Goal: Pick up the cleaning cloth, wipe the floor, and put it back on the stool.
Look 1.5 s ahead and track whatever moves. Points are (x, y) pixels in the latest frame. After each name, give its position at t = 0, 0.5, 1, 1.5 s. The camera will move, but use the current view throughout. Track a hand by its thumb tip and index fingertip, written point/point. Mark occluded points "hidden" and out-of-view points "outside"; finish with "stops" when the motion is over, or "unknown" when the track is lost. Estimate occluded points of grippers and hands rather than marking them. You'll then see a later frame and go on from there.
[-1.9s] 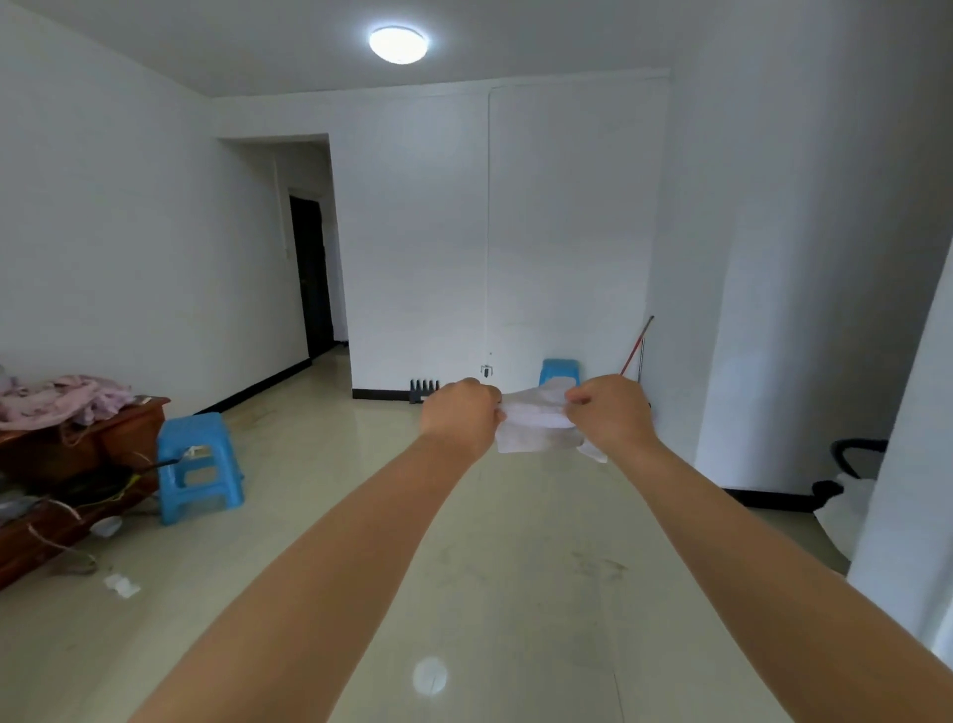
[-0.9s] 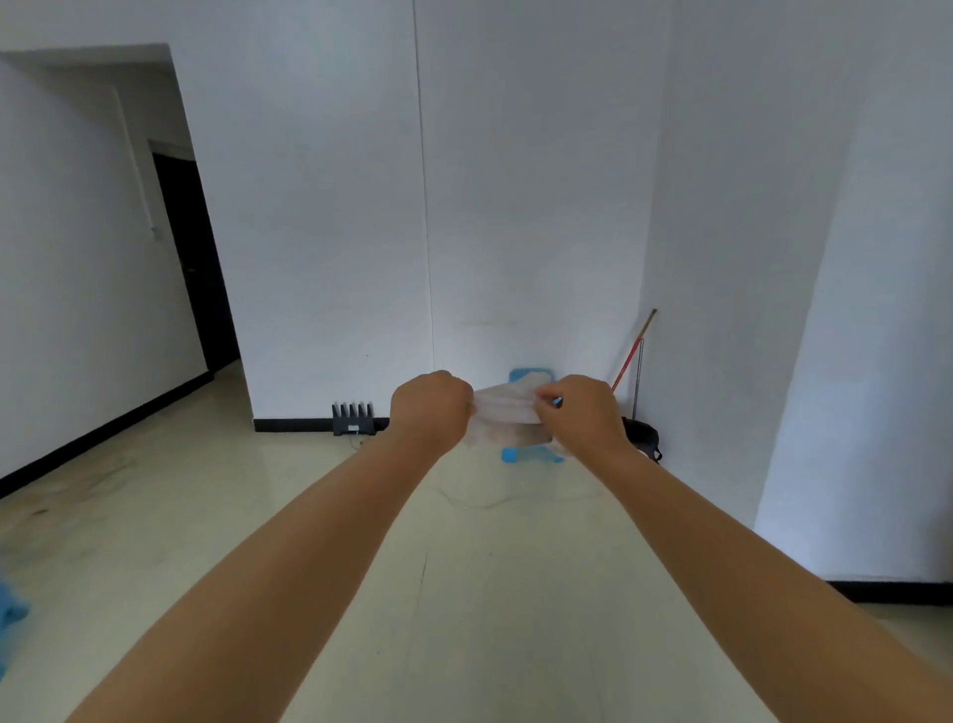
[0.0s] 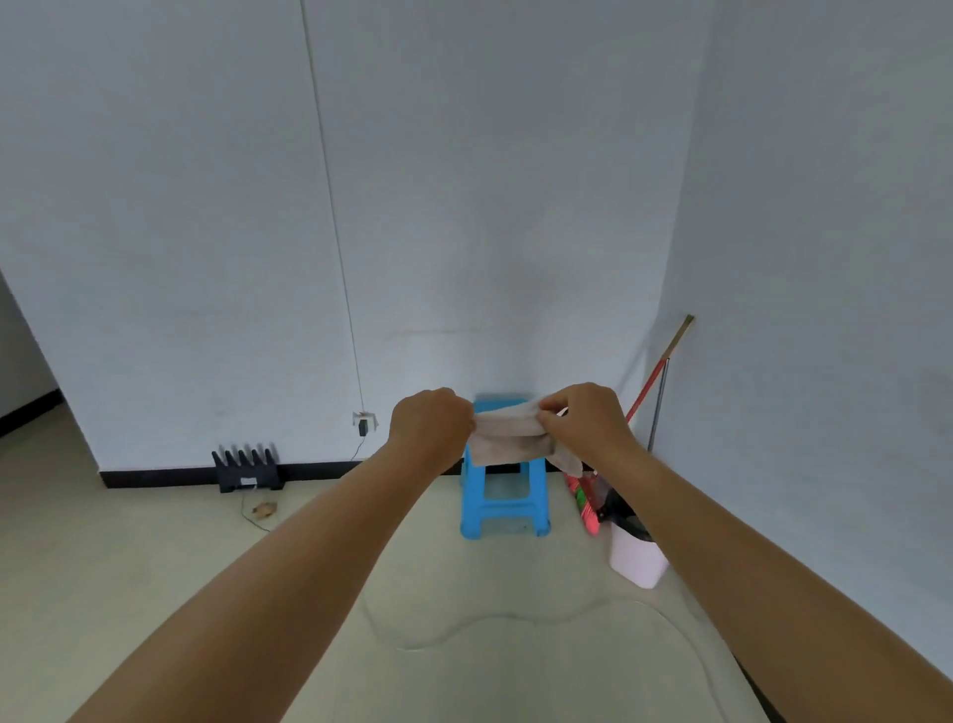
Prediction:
pale lavender cleaning cloth: (511, 432) (503, 349) (508, 358) (494, 381)
left hand: (464, 407)/(458, 417) (485, 335)/(481, 345) (494, 350)/(491, 359) (481, 379)/(480, 385)
right hand: (546, 409)/(541, 416) (520, 335)/(516, 338) (521, 352)/(522, 360) (504, 377)/(504, 383)

